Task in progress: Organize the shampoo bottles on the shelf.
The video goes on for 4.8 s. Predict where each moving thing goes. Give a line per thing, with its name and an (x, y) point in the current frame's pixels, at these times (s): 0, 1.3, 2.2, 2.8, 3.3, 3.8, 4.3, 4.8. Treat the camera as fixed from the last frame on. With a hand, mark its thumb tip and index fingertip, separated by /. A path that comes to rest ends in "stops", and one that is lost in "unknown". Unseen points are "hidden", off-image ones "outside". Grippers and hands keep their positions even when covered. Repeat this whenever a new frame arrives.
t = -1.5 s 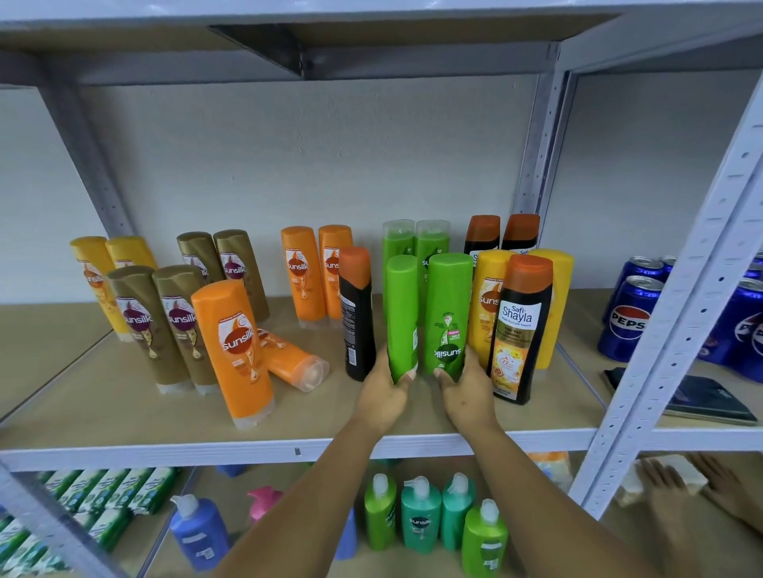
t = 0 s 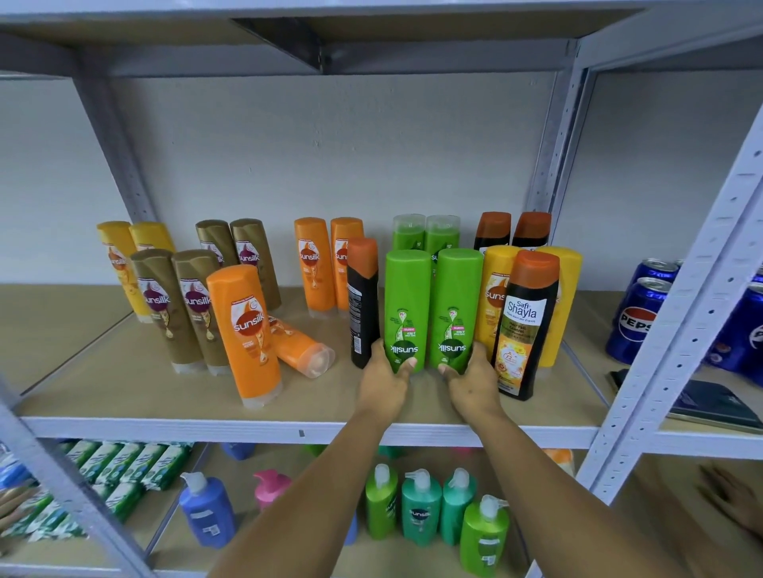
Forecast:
orange Sunsilk bottle: (246, 335) (246, 335) (251, 326) (265, 327) (277, 321) (275, 320) stops
orange Sunsilk bottle: (296, 347) (296, 347) (290, 353) (297, 350) (316, 363) (314, 359) (319, 319) (315, 309)
left hand: (411, 357)/(392, 340) (390, 370)/(376, 341) (253, 368)/(207, 338) (259, 382)/(246, 354) (273, 374)/(263, 350) (273, 370)/(265, 347) (274, 362)/(267, 341) (272, 345)/(267, 325)
right hand: (442, 366)/(461, 345) (443, 372)/(468, 345) (292, 350)/(302, 324) (273, 363)/(300, 348) (298, 402)/(343, 360) (302, 391)/(340, 367) (307, 352)/(323, 338) (298, 353)/(325, 318)

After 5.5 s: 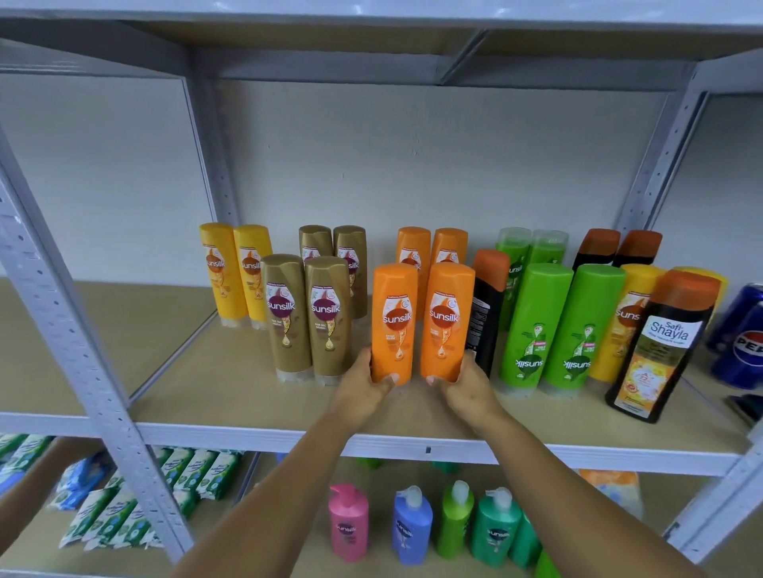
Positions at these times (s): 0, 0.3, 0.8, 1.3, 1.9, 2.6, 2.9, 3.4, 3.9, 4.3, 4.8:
green Sunsilk bottle: (534, 329) (534, 329) (534, 329) (534, 329) (547, 332) (573, 376) (506, 444) (506, 456) (572, 433) (596, 365) (564, 335)
green Sunsilk bottle: (583, 329) (583, 329) (583, 329) (583, 329) (580, 331) (623, 363) (615, 433) (603, 451) (617, 426) (610, 362) (581, 335)
left hand: (401, 371)/(382, 345) (407, 367)/(386, 343) (405, 368)/(389, 341) (447, 378)/(429, 333) (574, 299)/(556, 248) (564, 362)/(548, 330) (496, 463)/(466, 439) (513, 427)/(500, 451) (558, 423)/(534, 414) (569, 369)/(539, 343) (544, 354)/(518, 330)
right hand: (427, 373)/(445, 347) (432, 374)/(447, 352) (434, 373)/(446, 363) (522, 353)/(526, 339) (601, 298)/(584, 247) (654, 360)/(668, 323) (664, 470)/(689, 448) (597, 435)/(598, 447) (622, 432)/(617, 405) (610, 384)/(617, 344) (571, 349)/(587, 318)

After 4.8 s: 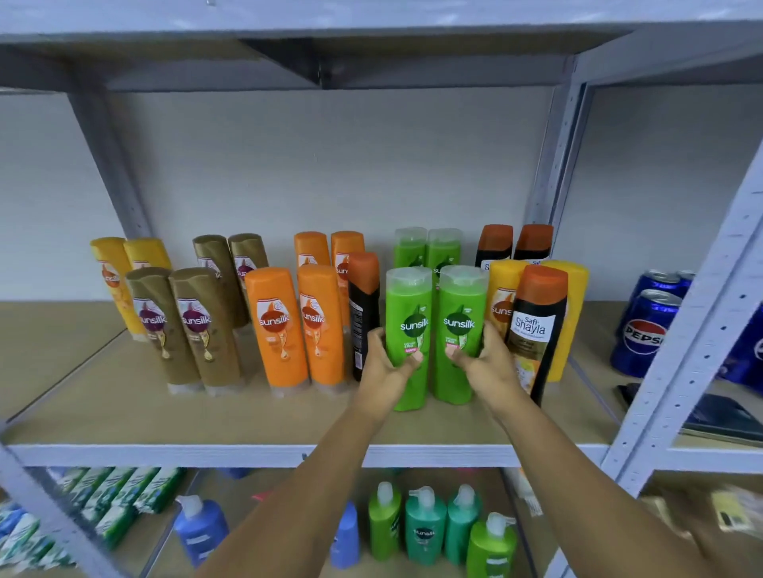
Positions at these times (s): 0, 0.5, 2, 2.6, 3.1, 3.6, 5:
yellow Sunsilk bottle: (502, 301) (502, 301) (502, 301) (504, 328) (500, 323) (508, 244) (59, 414)
yellow Sunsilk bottle: (570, 318) (570, 318) (570, 318) (572, 323) (568, 317) (586, 250) (176, 405)
left hand: (419, 355)/(397, 332) (415, 378)/(399, 345) (453, 360)/(452, 328) (520, 291)/(525, 254) (512, 299)/(514, 279) (521, 218)/(504, 184) (19, 367)/(11, 312)
right hand: (445, 348)/(459, 316) (445, 377)/(458, 349) (536, 344)/(532, 325) (573, 302)/(594, 278) (544, 322)/(558, 312) (567, 256)/(584, 234) (154, 423)/(175, 365)

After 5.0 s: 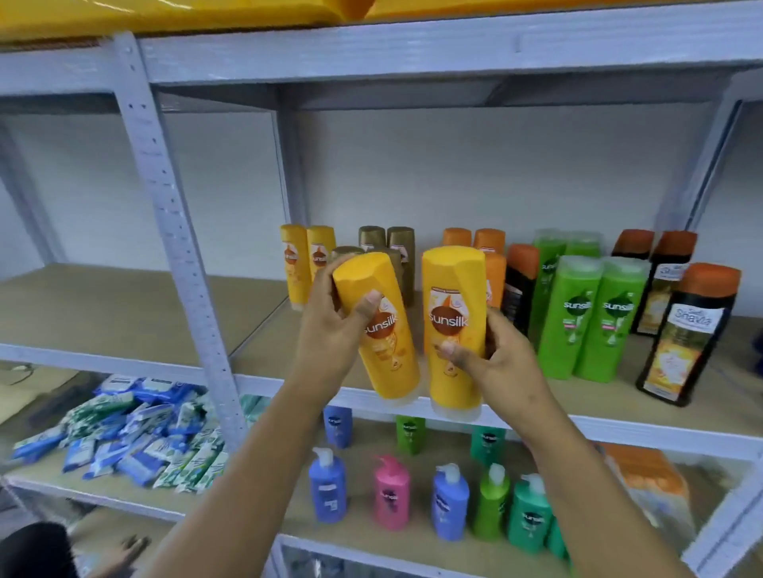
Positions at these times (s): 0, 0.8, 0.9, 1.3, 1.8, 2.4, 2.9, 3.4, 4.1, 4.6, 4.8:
yellow Sunsilk bottle: (379, 328) (256, 306) (257, 304) (271, 306) (276, 298) (277, 293) stops
yellow Sunsilk bottle: (454, 331) (300, 306) (301, 305) (312, 307) (307, 299) (309, 294) stops
left hand: (379, 289)/(355, 256) (259, 272)/(248, 254) (259, 270)/(249, 254) (278, 344)/(267, 322) (271, 334)/(267, 319) (268, 321)/(264, 312) (279, 320)/(267, 312) (272, 323)/(267, 313) (275, 317)/(268, 307) (278, 310)/(268, 304) (277, 310)/(268, 305)
right hand: (440, 342)/(452, 304) (286, 309)/(303, 286) (289, 308)/(306, 287) (298, 344)/(317, 325) (297, 336)/(310, 324) (305, 334)/(318, 324) (293, 333)/(315, 320) (305, 334)/(319, 325) (301, 332)/(320, 321) (295, 328)/(316, 312) (295, 328)/(317, 312)

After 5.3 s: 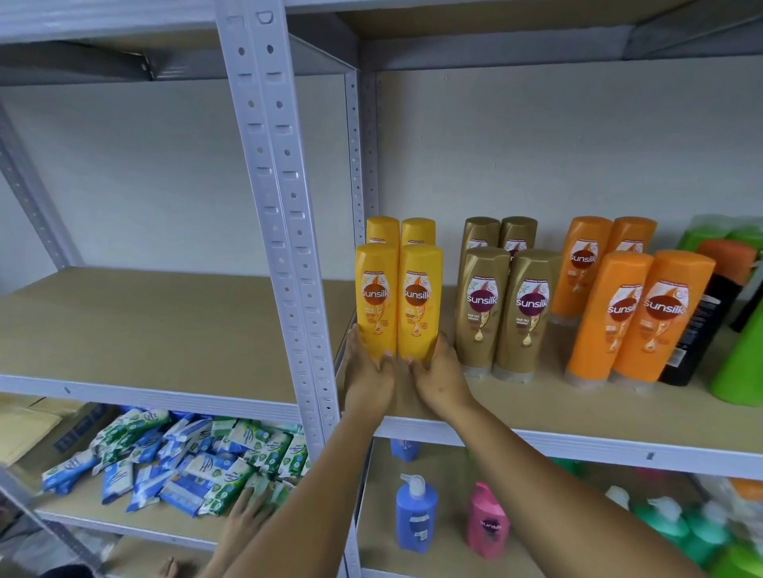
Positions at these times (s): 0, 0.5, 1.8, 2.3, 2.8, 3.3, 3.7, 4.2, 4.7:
black Safi Shayla bottle: (705, 313) (705, 313) (705, 313) (705, 313) (705, 313) (701, 315) (676, 315) (692, 309) outside
left hand: (389, 343)/(356, 320) (448, 397)/(425, 363) outside outside outside (746, 282)/(698, 233) (722, 290)/(685, 238) (723, 288)/(687, 237) outside
right hand: (408, 357)/(421, 335) (492, 410)/(497, 370) outside outside outside outside (738, 261)/(739, 251) outside/(760, 236) outside

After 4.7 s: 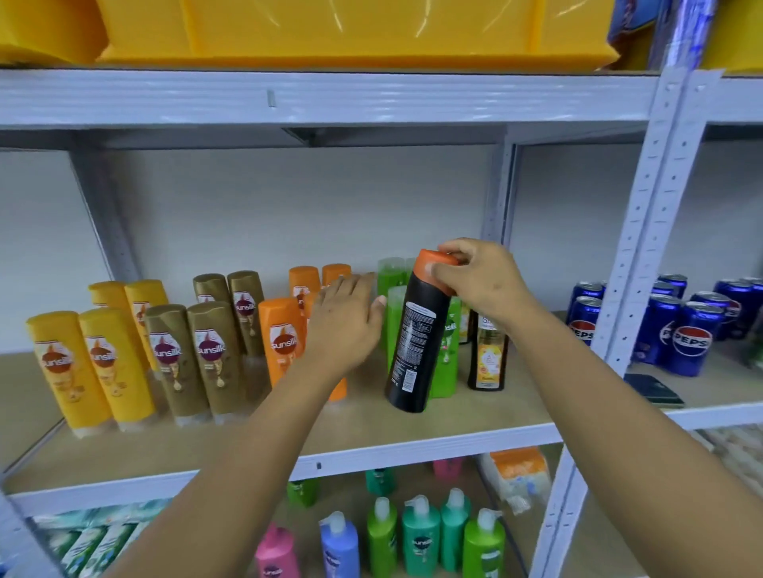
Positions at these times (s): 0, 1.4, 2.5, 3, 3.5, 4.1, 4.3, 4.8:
black Safi Shayla bottle: (489, 343) (497, 327) (479, 334) (477, 334) (478, 334) (468, 323) (466, 321) (463, 317)
black Safi Shayla bottle: (420, 333) (519, 344) (512, 338) (509, 337) (508, 336) (496, 323) (494, 321) (490, 317)
left hand: (379, 296)/(370, 274) (511, 353)/(496, 323) (488, 366)/(472, 354) (485, 372)/(469, 361) (484, 376)/(468, 360) (475, 363)/(460, 350) (473, 360)/(458, 348) (470, 355)/(456, 341)
right hand: (431, 267)/(436, 245) (519, 333)/(529, 317) (513, 364)/(531, 341) (519, 366)/(533, 345) (522, 367)/(529, 343) (512, 351)/(513, 334) (510, 348)/(512, 327) (505, 342)/(507, 325)

